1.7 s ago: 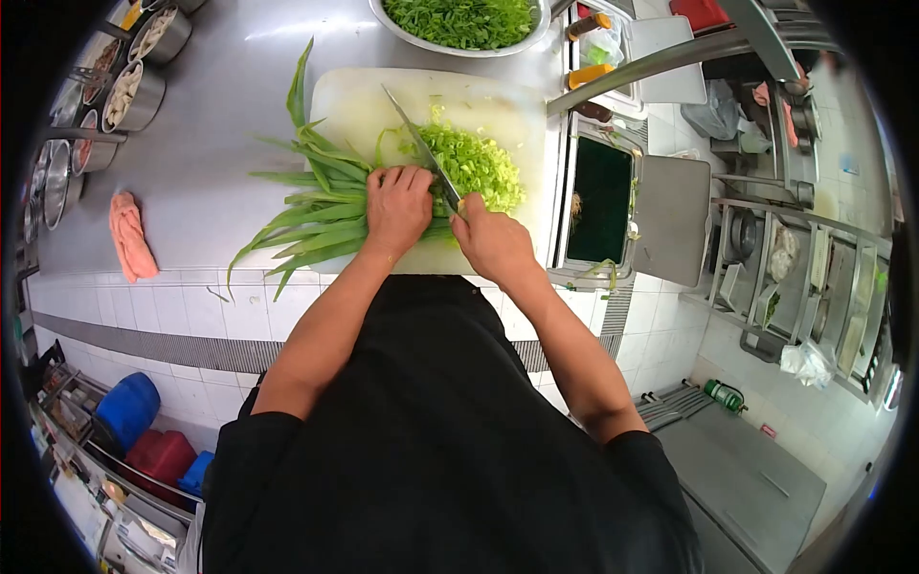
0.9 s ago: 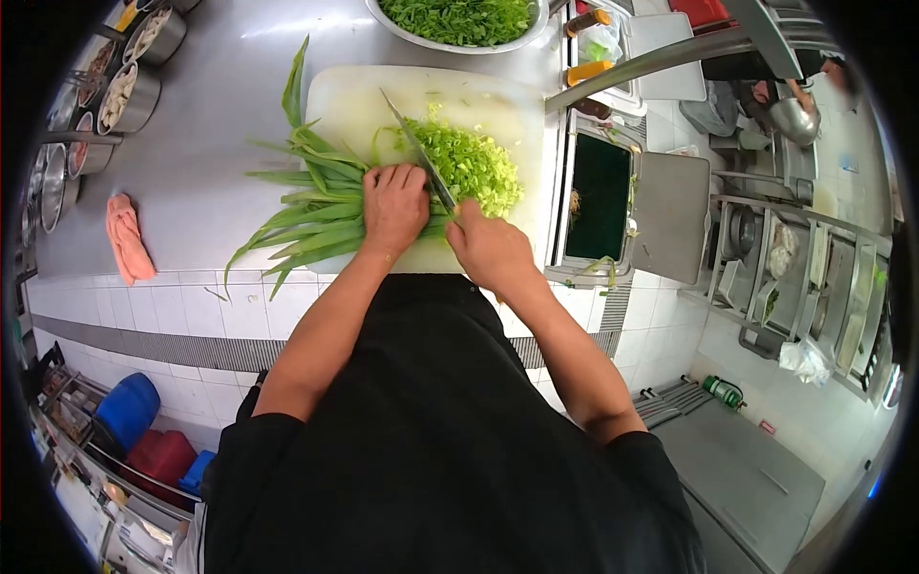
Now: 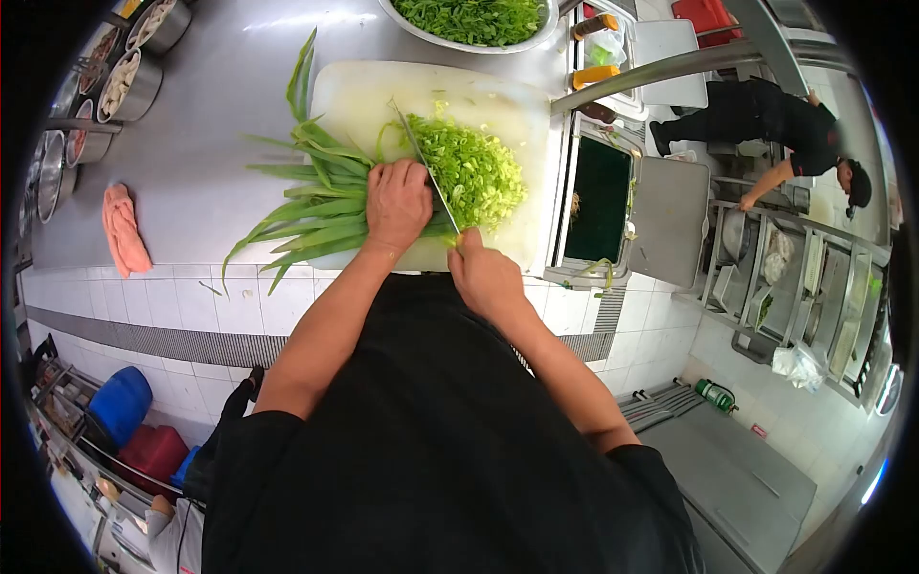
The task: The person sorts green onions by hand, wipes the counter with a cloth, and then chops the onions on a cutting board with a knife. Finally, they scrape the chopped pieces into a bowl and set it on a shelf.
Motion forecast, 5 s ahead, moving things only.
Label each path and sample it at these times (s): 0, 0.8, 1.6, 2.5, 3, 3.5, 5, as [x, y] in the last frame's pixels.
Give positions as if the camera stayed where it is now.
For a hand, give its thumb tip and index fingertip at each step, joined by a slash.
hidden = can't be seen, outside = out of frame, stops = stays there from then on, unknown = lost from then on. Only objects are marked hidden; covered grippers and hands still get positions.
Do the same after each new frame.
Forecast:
large kitchen knife: [429, 171] [421, 155] [434, 150] [439, 151] [439, 146] [438, 148] [429, 146]
bunch of green onions: [337, 201] [337, 199] [325, 180] [319, 149] [314, 168] [319, 177] [327, 210]
left hand: [421, 184]/[421, 176] [420, 183]/[418, 175] [396, 140]/[395, 134] [364, 190]/[383, 166] [390, 182]/[384, 130] [405, 186]/[392, 141] [407, 194]/[404, 186]
right hand: [452, 252]/[469, 247] [439, 228]/[457, 223] [454, 219]/[469, 214] [456, 223]/[468, 218] [456, 222]/[470, 217] [457, 222]/[470, 218] [454, 215]/[471, 209]

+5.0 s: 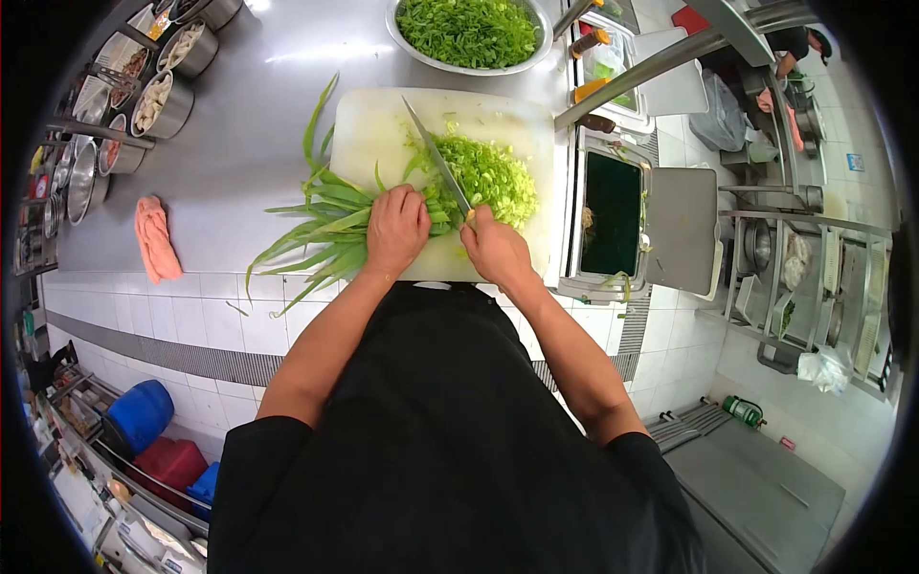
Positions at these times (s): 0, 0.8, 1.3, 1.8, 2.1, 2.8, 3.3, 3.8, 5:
large kitchen knife: [441, 162] [441, 167] [451, 184] [438, 173] [440, 183] [451, 196] [439, 182] [430, 165] [437, 192]
bunch of green onions: [349, 221] [371, 217] stops
left hand: [422, 207]/[419, 199] [449, 208]/[448, 198] [445, 209]/[444, 198] [443, 208]/[444, 197] [442, 207]/[442, 198] [435, 209]/[438, 196] [437, 210]/[438, 199] [433, 211]/[435, 199] [431, 205]/[431, 195]
right hand: [466, 224]/[482, 220] [469, 234]/[484, 229] [475, 248]/[490, 238] [462, 242]/[476, 236] [465, 258]/[478, 252] [478, 266]/[494, 256] [463, 251]/[478, 243] [459, 235]/[475, 229] [457, 260]/[472, 254]

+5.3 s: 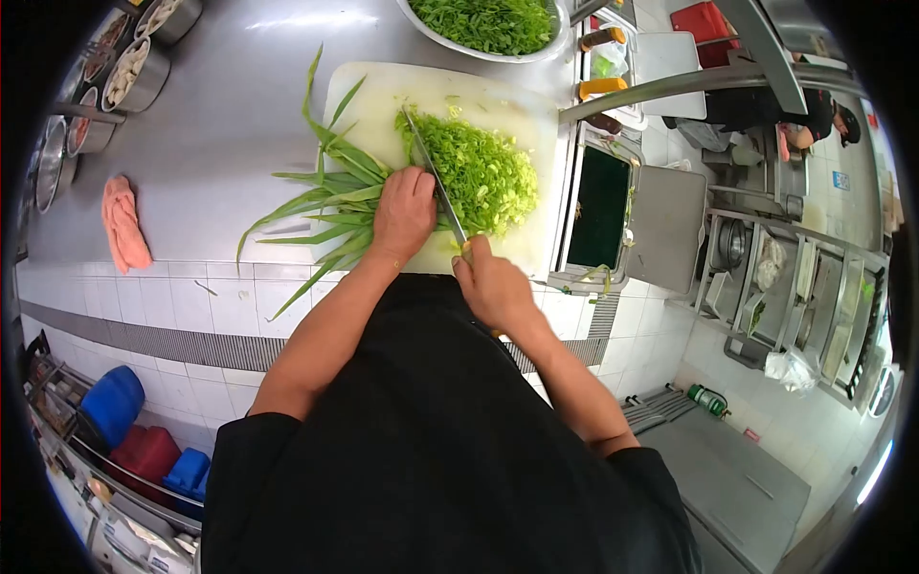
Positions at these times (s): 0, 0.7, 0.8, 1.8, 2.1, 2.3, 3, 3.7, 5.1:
large kitchen knife: [438, 181] [437, 154] [437, 153] [438, 154] [439, 152] [436, 153] [437, 156] [445, 177] [439, 180]
bunch of green onions: [358, 201] [349, 186] [351, 194] [330, 175] [335, 187] [335, 188] [336, 198] [357, 207] [359, 207]
left hand: [428, 196]/[430, 185] [395, 134]/[393, 120] [401, 151]/[397, 118] [383, 206]/[398, 153] [405, 204]/[398, 155] [426, 213]/[401, 154] [411, 194]/[414, 181] [430, 206]/[434, 196] [432, 207]/[437, 194]
right hand: [457, 260]/[474, 251] [453, 227]/[468, 222] [452, 227]/[467, 222] [454, 228]/[468, 222] [455, 228]/[469, 221] [455, 228]/[469, 221] [461, 230]/[472, 214] [470, 252]/[486, 244] [463, 254]/[477, 246]

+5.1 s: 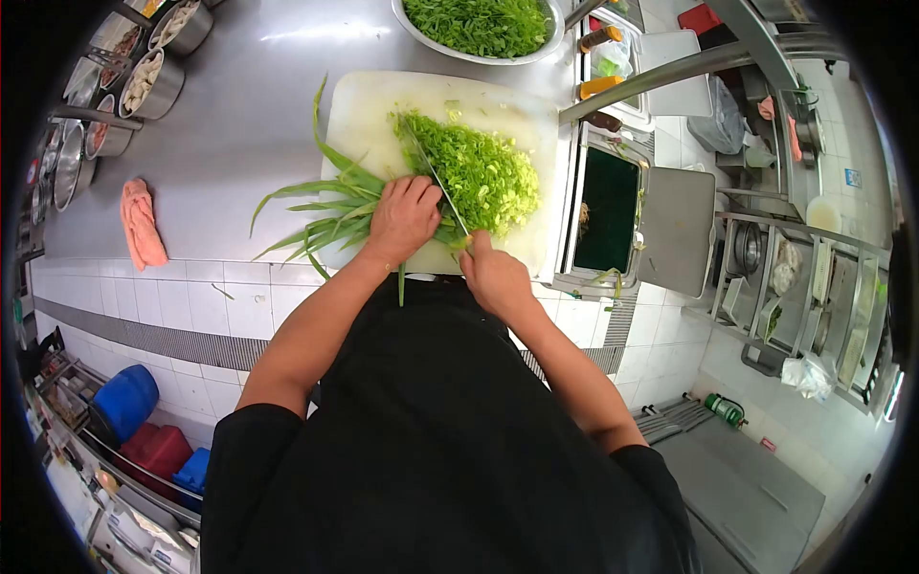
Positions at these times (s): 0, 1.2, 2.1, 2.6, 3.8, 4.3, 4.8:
large kitchen knife: [438, 181] [431, 162] [423, 157] [436, 192] [435, 194] [422, 169] [418, 161]
right hand: [462, 253]/[477, 245] [454, 235]/[470, 223] [450, 228]/[466, 220] [459, 267]/[473, 255] [455, 265]/[471, 257] [443, 248]/[459, 239] [444, 235]/[459, 225]

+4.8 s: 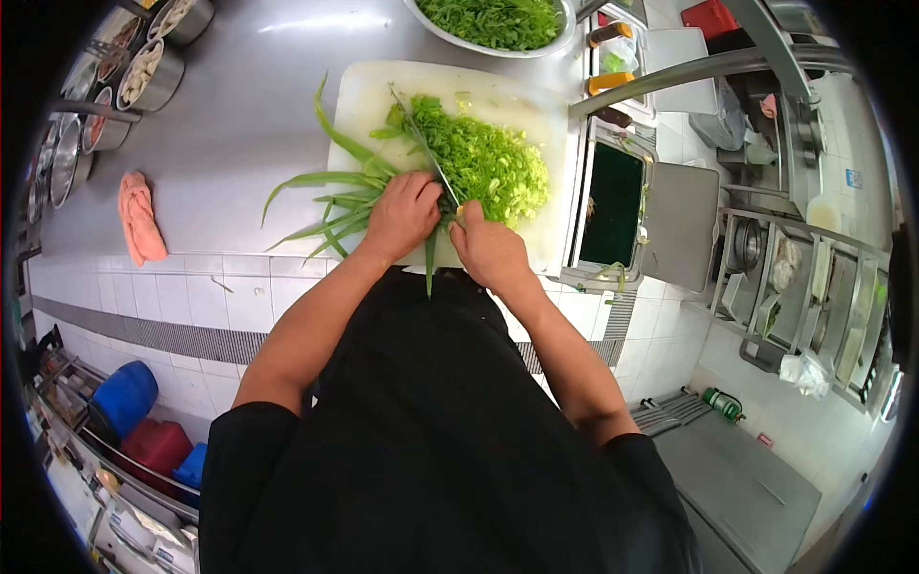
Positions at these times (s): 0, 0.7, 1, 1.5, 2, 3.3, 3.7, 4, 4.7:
large kitchen knife: [429, 152] [426, 153] [425, 154] [422, 149] [432, 177] [418, 160] [428, 178] [427, 176] [415, 155]
right hand: [455, 228]/[470, 218] [454, 229]/[471, 218] [444, 232]/[462, 220] [446, 224]/[461, 211] [454, 254]/[470, 242] [441, 242]/[457, 232] [455, 253]/[472, 243] [456, 248]/[472, 238] [443, 228]/[459, 216]

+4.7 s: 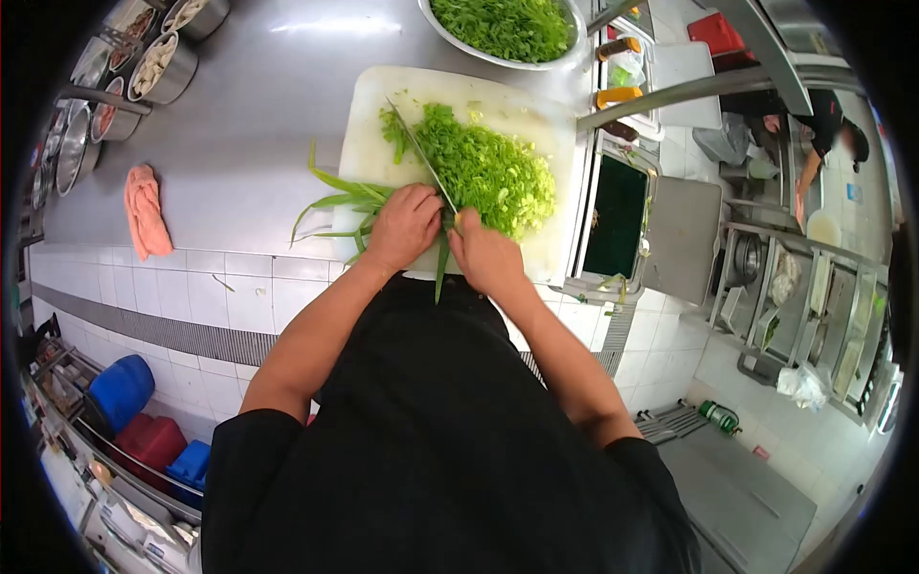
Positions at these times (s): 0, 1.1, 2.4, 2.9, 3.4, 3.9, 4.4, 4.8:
bunch of green onions: [373, 210] [369, 224] [362, 221] [364, 219] [361, 219] [358, 220] [356, 220] [341, 231]
left hand: [434, 214]/[437, 204] [431, 238]/[439, 211] [427, 221]/[428, 215] [432, 227]/[435, 215] [427, 225]/[429, 217] [425, 220]/[425, 213] [424, 220]/[425, 214] [407, 223]/[411, 215]

